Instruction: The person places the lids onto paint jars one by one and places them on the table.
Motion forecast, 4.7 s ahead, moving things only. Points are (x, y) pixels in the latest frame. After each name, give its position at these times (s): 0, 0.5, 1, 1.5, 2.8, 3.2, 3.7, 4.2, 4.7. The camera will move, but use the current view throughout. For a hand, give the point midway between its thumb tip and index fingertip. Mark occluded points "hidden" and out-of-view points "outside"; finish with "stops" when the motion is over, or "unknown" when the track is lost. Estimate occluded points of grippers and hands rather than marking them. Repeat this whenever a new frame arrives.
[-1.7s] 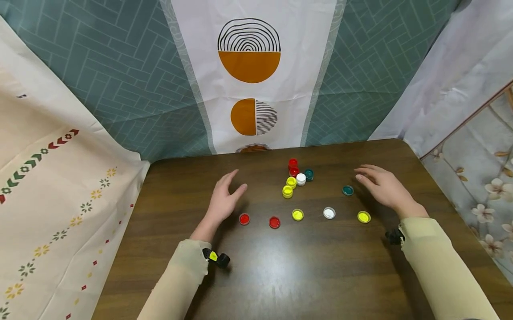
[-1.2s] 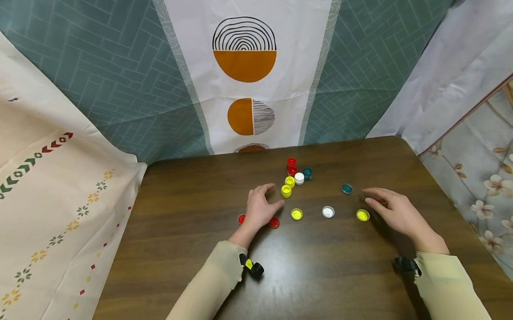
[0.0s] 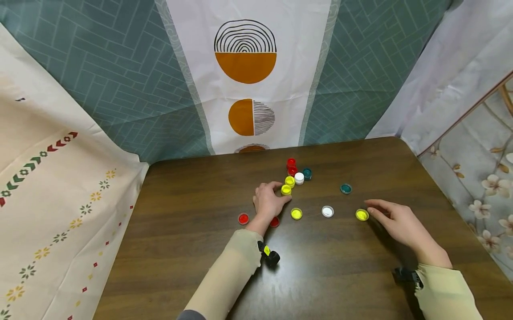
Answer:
yellow paint jar: (286, 190) (286, 190) (269, 187) (249, 199) (259, 202) (262, 205) (263, 208) (264, 209) (265, 211)
yellow jar lid: (362, 214) (362, 214) (362, 214) (361, 214) (279, 195) (270, 200) (268, 204) (270, 207) (270, 209)
left hand: (284, 190) (284, 191) (269, 188) (249, 199) (257, 204) (259, 206) (260, 207) (262, 209) (260, 212)
right hand: (366, 206) (364, 207) (357, 213) (354, 214) (273, 198) (268, 202) (267, 206) (269, 208) (268, 211)

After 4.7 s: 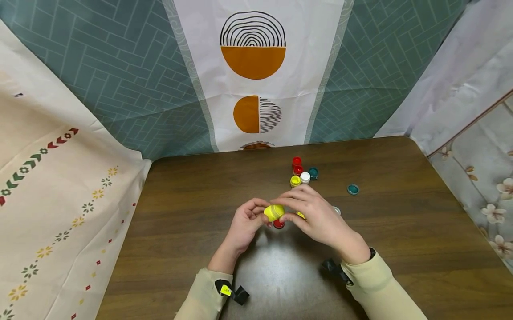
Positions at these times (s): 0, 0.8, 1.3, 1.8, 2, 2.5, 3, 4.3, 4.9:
right hand: (275, 213) (276, 214) (276, 214) (279, 215) (287, 208) (277, 214) (277, 218) (274, 220) (272, 215)

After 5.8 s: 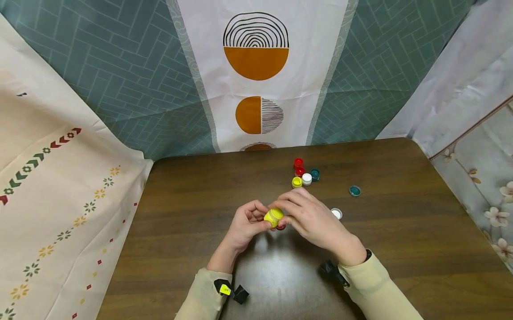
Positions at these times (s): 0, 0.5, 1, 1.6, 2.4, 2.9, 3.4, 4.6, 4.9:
yellow paint jar: (272, 218) (272, 219) (266, 213) (224, 203) (230, 166) stops
yellow jar lid: (276, 214) (275, 216) (267, 209) (224, 200) (230, 163) stops
left hand: (269, 221) (272, 220) (266, 214) (225, 203) (229, 168) (228, 169) (226, 171) (296, 183) (296, 183)
right hand: (272, 216) (271, 216) (274, 212) (296, 203) (290, 204) (291, 202) (313, 201) (362, 190) (357, 191)

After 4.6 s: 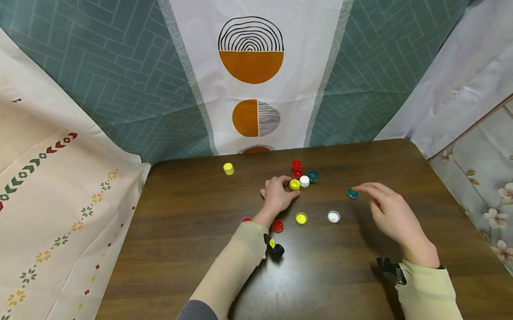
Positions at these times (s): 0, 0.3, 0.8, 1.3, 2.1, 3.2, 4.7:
yellow paint jar: (294, 185) (295, 186) (276, 180) (243, 202) (246, 205) (262, 217) (264, 223)
yellow jar lid: (301, 218) (301, 218) (301, 218) (301, 218) (301, 218) (268, 212) (268, 220)
left hand: (294, 186) (294, 186) (276, 182) (244, 203) (246, 206) (262, 218) (263, 225)
right hand: (359, 192) (354, 193) (338, 200) (298, 217) (294, 219) (263, 215) (265, 222)

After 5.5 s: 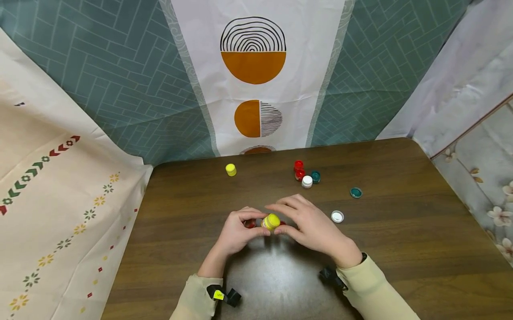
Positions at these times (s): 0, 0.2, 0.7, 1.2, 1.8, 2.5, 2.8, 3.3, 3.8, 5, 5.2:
yellow jar lid: (273, 220) (273, 220) (278, 229) (272, 221) (274, 222) (274, 220) (272, 218) (272, 218) (272, 222) (276, 223) (277, 224)

